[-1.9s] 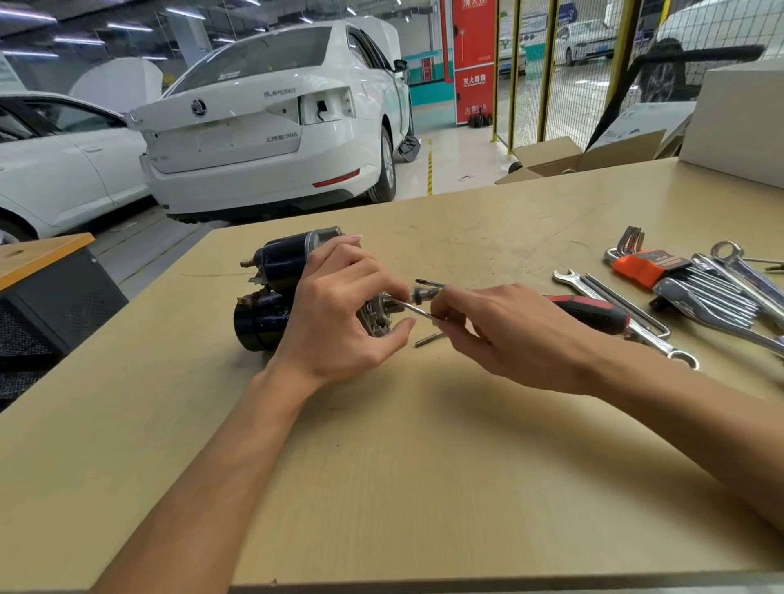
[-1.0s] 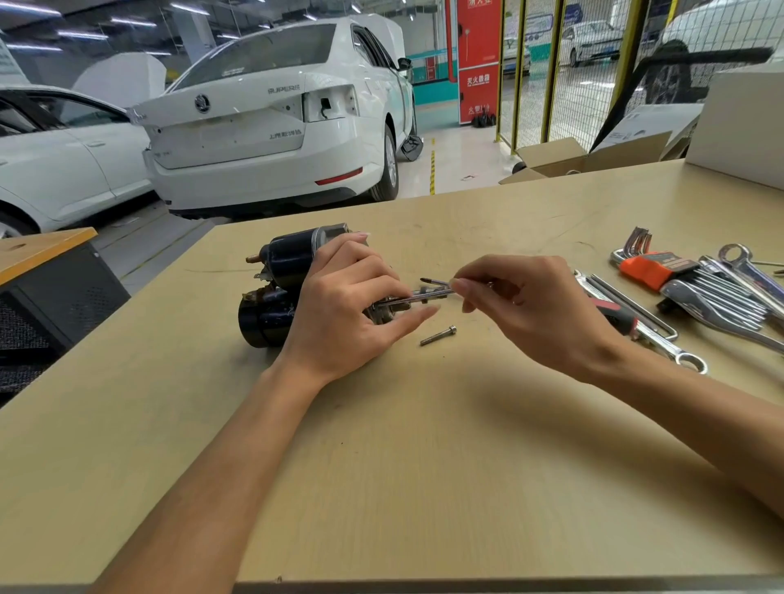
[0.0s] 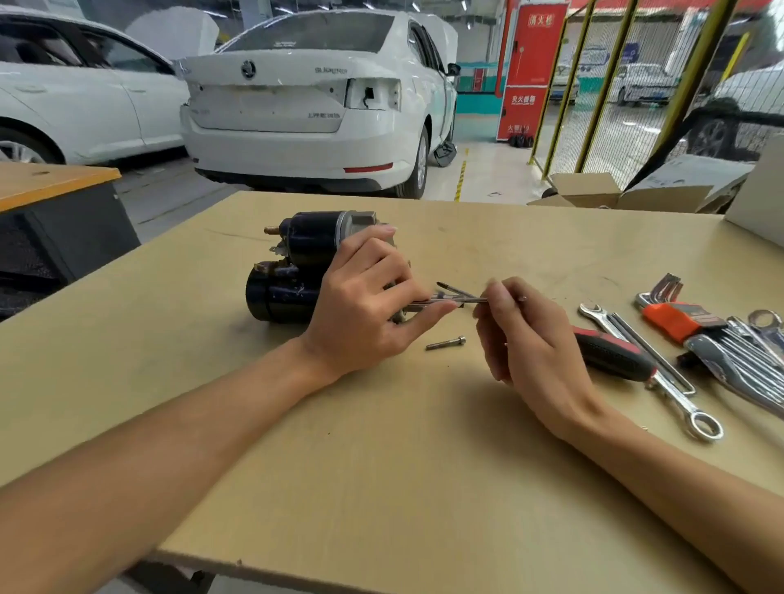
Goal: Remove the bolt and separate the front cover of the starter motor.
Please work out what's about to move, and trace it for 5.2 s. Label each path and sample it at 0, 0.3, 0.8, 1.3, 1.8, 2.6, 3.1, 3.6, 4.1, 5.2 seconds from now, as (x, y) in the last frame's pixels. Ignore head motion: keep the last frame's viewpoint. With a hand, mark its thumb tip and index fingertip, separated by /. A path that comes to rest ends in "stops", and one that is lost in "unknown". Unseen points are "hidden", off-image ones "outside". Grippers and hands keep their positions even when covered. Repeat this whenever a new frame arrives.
silver L-shaped hex key: (466, 300) (475, 283) (468, 291) (467, 297) stops
right hand: (491, 278)/(481, 319) (519, 260)/(473, 309) (500, 302)/(470, 302) (512, 287)/(489, 329) (505, 309)/(471, 321) (503, 307)/(472, 322) (511, 266)/(474, 325) (498, 298)/(475, 304) (500, 305)/(472, 317) (506, 298)/(473, 323)

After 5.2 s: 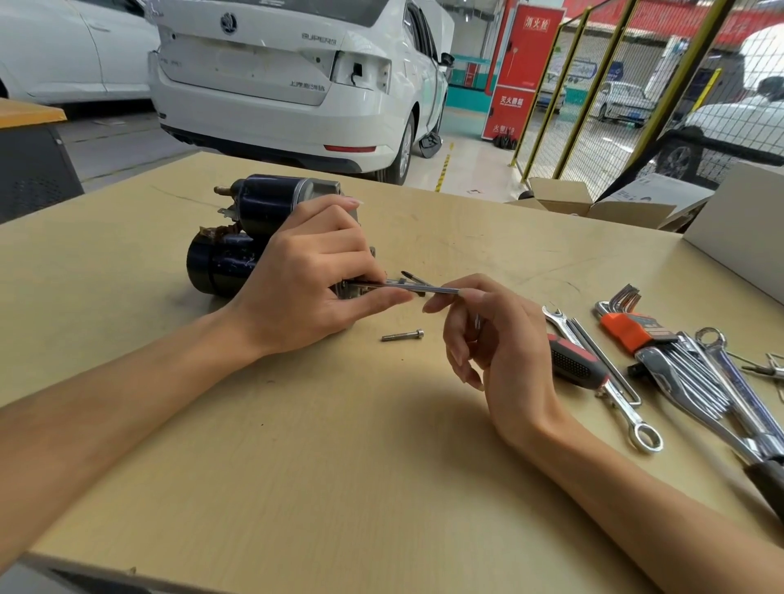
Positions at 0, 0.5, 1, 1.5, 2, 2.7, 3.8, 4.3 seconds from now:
right hand: (466, 295)/(429, 319) (460, 303)/(426, 311) (467, 264)/(429, 332) (458, 306)/(428, 319) (461, 288)/(434, 288) (461, 297)/(422, 323) (473, 262)/(429, 330) (460, 305)/(426, 313)

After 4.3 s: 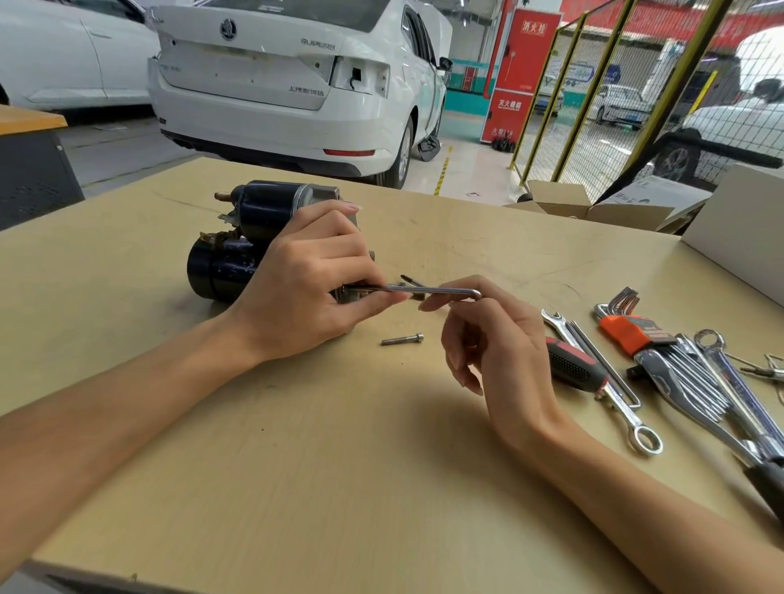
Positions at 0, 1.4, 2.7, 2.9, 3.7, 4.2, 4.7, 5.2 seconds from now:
right hand: (459, 308)/(425, 317) (461, 314)/(424, 331) (463, 316)/(432, 321) (463, 307)/(436, 316) (462, 287)/(429, 326) (469, 293)/(433, 301) (464, 290)/(427, 325) (468, 292)/(434, 304)

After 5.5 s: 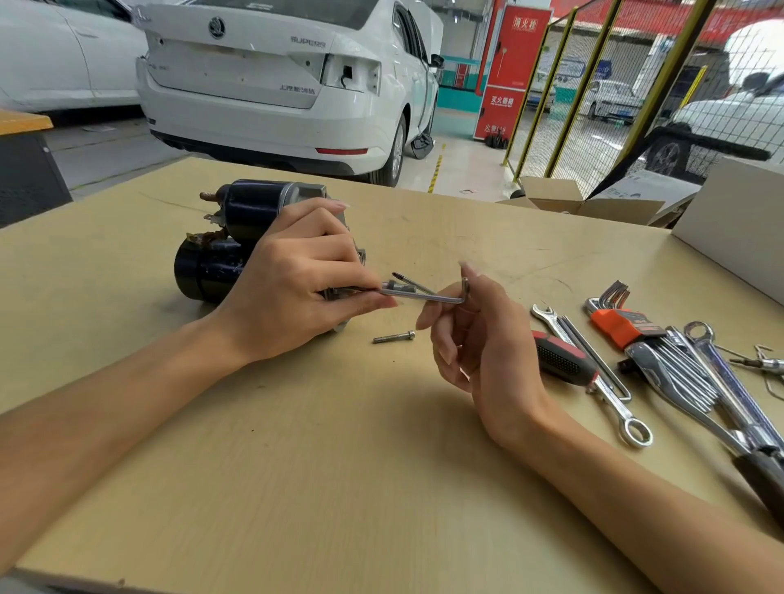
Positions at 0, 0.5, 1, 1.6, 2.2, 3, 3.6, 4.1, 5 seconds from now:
right hand: (459, 263)/(420, 326) (445, 308)/(414, 315) (462, 264)/(424, 319) (452, 294)/(422, 295) (447, 292)/(419, 311) (468, 260)/(423, 318) (449, 298)/(423, 297) (457, 281)/(415, 308) (459, 263)/(419, 323)

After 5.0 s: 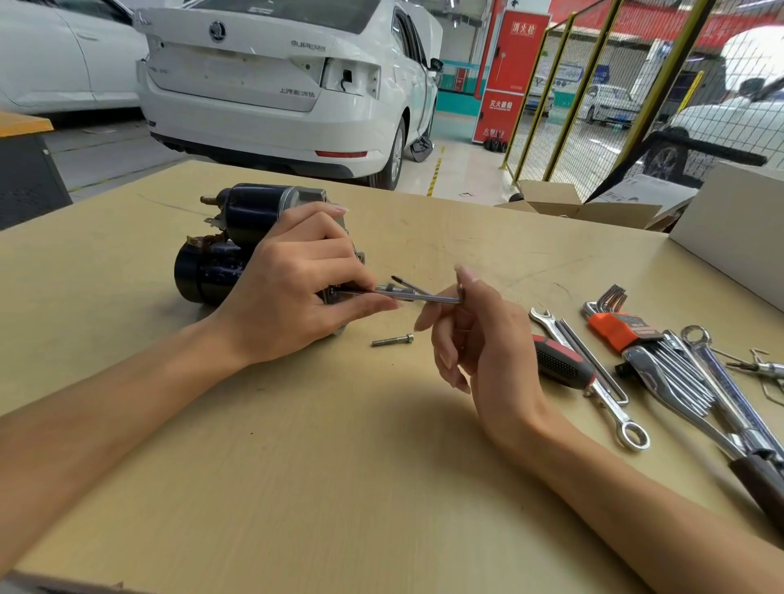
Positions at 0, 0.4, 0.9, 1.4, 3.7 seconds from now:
right hand: (458, 267)/(418, 326) (439, 301)/(414, 307) (444, 280)/(412, 326) (455, 290)/(422, 296) unknown

